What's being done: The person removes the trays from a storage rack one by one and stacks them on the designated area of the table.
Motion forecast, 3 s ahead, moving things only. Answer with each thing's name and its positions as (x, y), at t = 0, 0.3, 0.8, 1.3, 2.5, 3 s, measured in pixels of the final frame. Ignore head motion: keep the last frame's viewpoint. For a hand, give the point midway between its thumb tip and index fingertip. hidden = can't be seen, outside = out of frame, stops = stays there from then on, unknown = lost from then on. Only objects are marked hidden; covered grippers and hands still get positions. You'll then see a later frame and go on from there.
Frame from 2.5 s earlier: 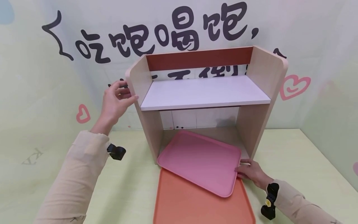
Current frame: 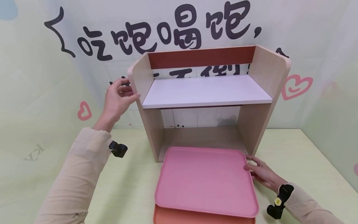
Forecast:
pink plastic tray: (206, 179) (203, 187) (201, 192) stops
right hand: (239, 161) (234, 166) (230, 167) stops

